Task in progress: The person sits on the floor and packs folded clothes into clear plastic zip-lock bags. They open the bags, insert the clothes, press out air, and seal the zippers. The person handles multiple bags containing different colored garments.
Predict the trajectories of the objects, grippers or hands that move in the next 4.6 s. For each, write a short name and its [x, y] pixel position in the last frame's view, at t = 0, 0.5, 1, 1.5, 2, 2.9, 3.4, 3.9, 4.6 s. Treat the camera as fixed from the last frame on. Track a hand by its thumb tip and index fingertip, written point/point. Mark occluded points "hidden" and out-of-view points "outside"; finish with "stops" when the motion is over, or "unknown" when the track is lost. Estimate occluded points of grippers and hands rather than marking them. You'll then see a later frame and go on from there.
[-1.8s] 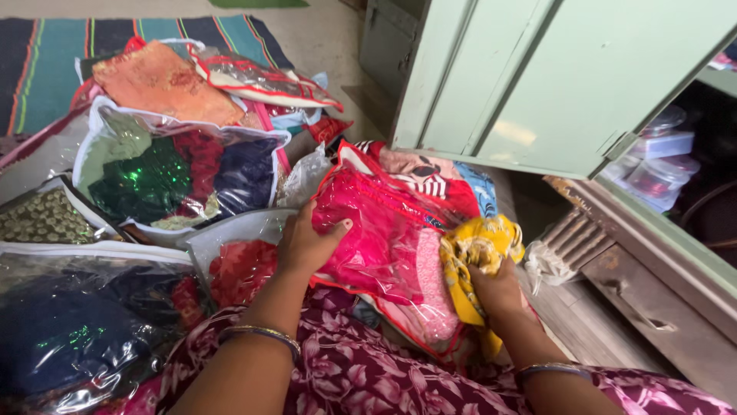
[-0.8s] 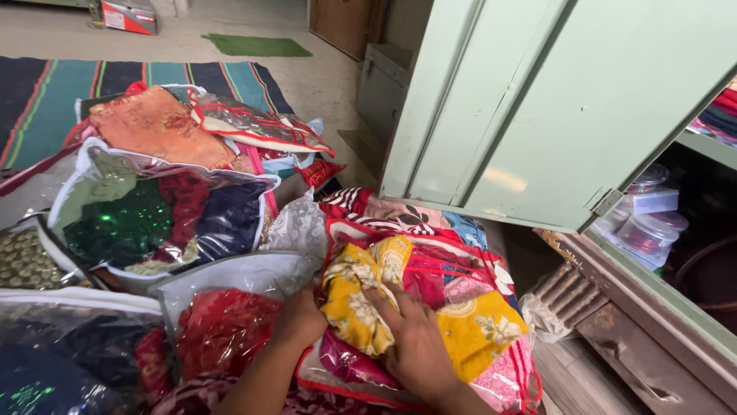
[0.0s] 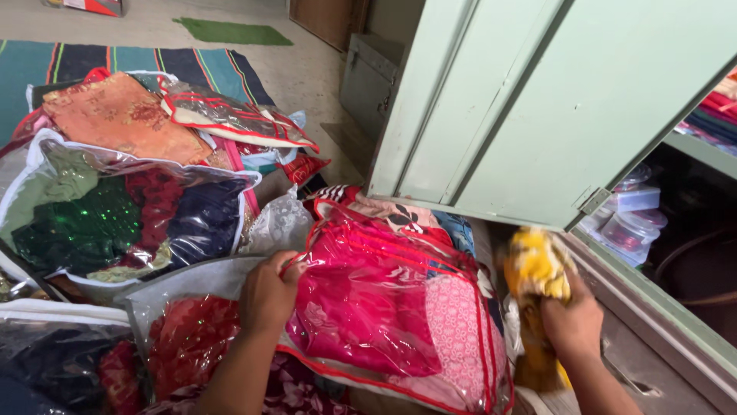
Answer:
red-trimmed clear zip bag of pink clothes: [391, 305] [393, 320] [389, 312] [336, 307] [330, 304] [408, 333] [403, 294] [401, 338] [400, 341]
yellow floral cloth: [537, 288] [528, 323] outside stops
left hand: [301, 263]/[293, 253] [337, 296]/[307, 272] [325, 300]/[310, 255] [258, 249]/[226, 269] [289, 265]/[248, 256] [287, 291]/[282, 266] [252, 276]/[245, 240] [313, 296]/[280, 271] [532, 384]/[553, 305]
right hand: [549, 297]/[563, 265] [534, 346]/[543, 302] [484, 306]/[512, 295] [450, 337]/[453, 354] [422, 311]/[442, 302] [579, 341]/[551, 320] [637, 364]/[618, 345] [566, 348]/[540, 316] [584, 374]/[553, 337]

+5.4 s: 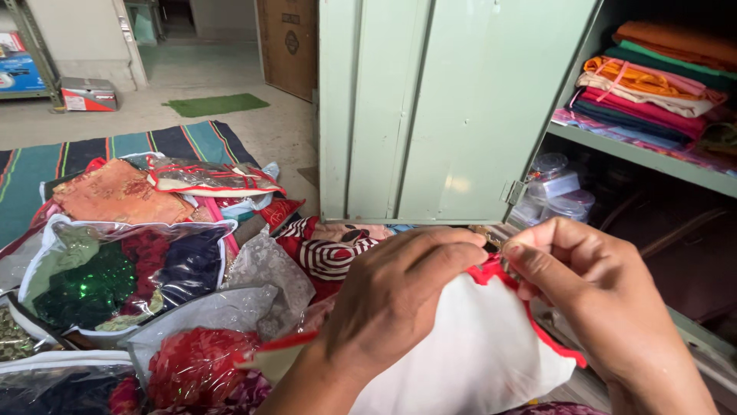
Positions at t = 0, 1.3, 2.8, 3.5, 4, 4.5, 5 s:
red-trimmed clear zip bag of pink clothes: [466, 352] [392, 321] [443, 409] outside [443, 413] [462, 341] [409, 319]
left hand: [442, 262]/[474, 250] [238, 191]/[245, 183] [398, 355]/[448, 319] [363, 370]/[435, 334] [367, 374]/[429, 350] [374, 332]/[445, 305] [375, 401]/[388, 326]
right hand: [519, 250]/[514, 259] [587, 262]/[585, 271] outside/[419, 353] outside/[415, 359] [405, 361]/[402, 349] [426, 308]/[422, 281] [365, 373]/[360, 327]

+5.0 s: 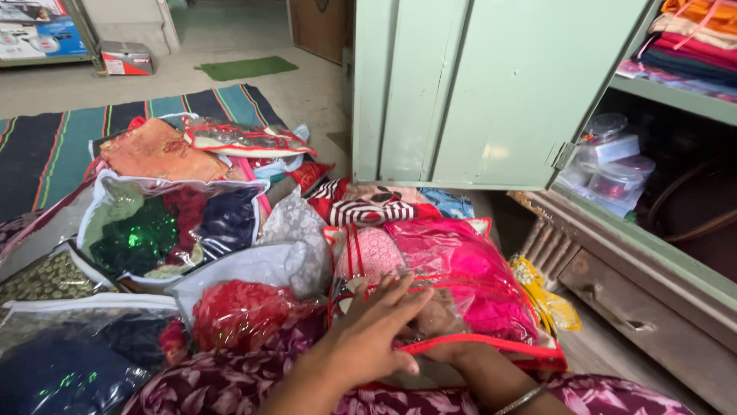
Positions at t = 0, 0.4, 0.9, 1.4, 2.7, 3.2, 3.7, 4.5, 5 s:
red-trimmed clear zip bag of pink clothes: [443, 288] [433, 291] [413, 276] [433, 297] [422, 298] [376, 273] [375, 282] [377, 289] [379, 277]
left hand: [409, 366]/[424, 293] [391, 287]/[410, 271] [376, 293]/[387, 267] [337, 257]/[326, 255] [352, 267]/[351, 265] [290, 239]/[288, 238] [335, 255]/[321, 229] [333, 261]/[312, 238] [309, 252]/[286, 263]
right hand: [394, 340]/[390, 295] [376, 330]/[370, 317] [407, 333]/[407, 314] [439, 275]/[442, 255] [427, 287]/[428, 261] [384, 255]/[392, 224] [381, 254]/[395, 223] [401, 281]/[419, 243] [402, 284]/[428, 247]

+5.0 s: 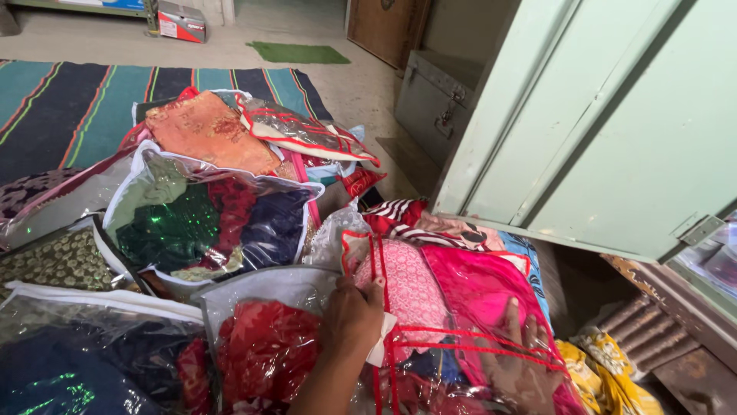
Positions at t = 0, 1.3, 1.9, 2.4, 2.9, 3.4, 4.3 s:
red-trimmed clear zip bag of pink clothes: [455, 329] [452, 315] [464, 329] [492, 355] [508, 359] [484, 348] [458, 316]
left hand: [380, 282]/[346, 287] [451, 332]/[437, 285] [401, 358]/[363, 313] [425, 413]/[434, 404] outside [446, 413]/[462, 404] [426, 386]/[445, 385]
right hand: [475, 339]/[514, 301] [461, 332]/[476, 294] [476, 396]/[480, 355] outside outside outside [424, 385]/[433, 370]

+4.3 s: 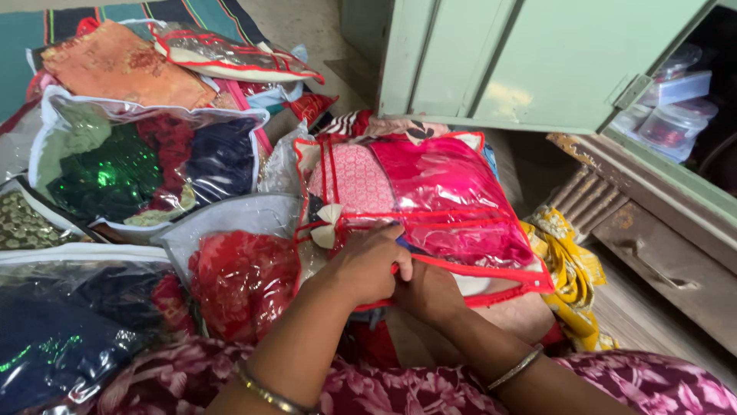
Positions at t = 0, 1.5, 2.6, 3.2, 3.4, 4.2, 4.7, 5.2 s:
red-trimmed clear zip bag of pink clothes: [415, 219] [418, 216] [409, 217] [408, 216] [408, 213] [409, 203] [416, 210] [432, 204]
left hand: [390, 283]/[406, 279] [330, 189]/[318, 174] [334, 252]/[307, 234] [301, 276]/[301, 261] [296, 256]/[295, 243] [410, 223]/[415, 211] [479, 278]/[484, 258] [511, 275]/[495, 252]
right hand: [392, 287]/[401, 274] [408, 218]/[414, 192] [402, 222]/[411, 210] [380, 284]/[381, 261] [386, 283]/[389, 251] [520, 236]/[527, 226] [506, 253]/[499, 246] [506, 257]/[495, 248]

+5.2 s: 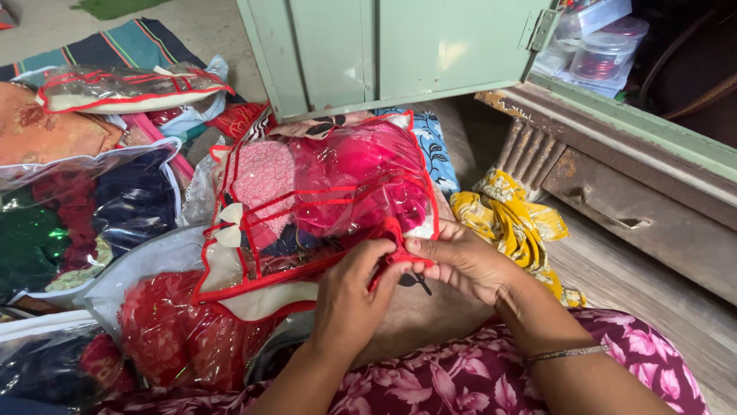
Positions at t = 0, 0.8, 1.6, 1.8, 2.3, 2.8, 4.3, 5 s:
red-trimmed clear zip bag of pink clothes: [320, 207] [319, 209] [327, 201] [335, 199] [326, 206] [320, 207] [67, 223] [100, 223]
left hand: [410, 265]/[392, 245] [389, 259]/[387, 248] [304, 264]/[292, 272] [267, 282]/[257, 280] [193, 289]/[175, 281] [242, 257]/[195, 268] outside outside
right hand: [416, 243]/[407, 234] [415, 250]/[405, 232] [462, 216]/[467, 213] [472, 216]/[481, 215] [470, 211]/[473, 211] [404, 209]/[391, 219] [117, 230]/[160, 283] [134, 324]/[116, 299]

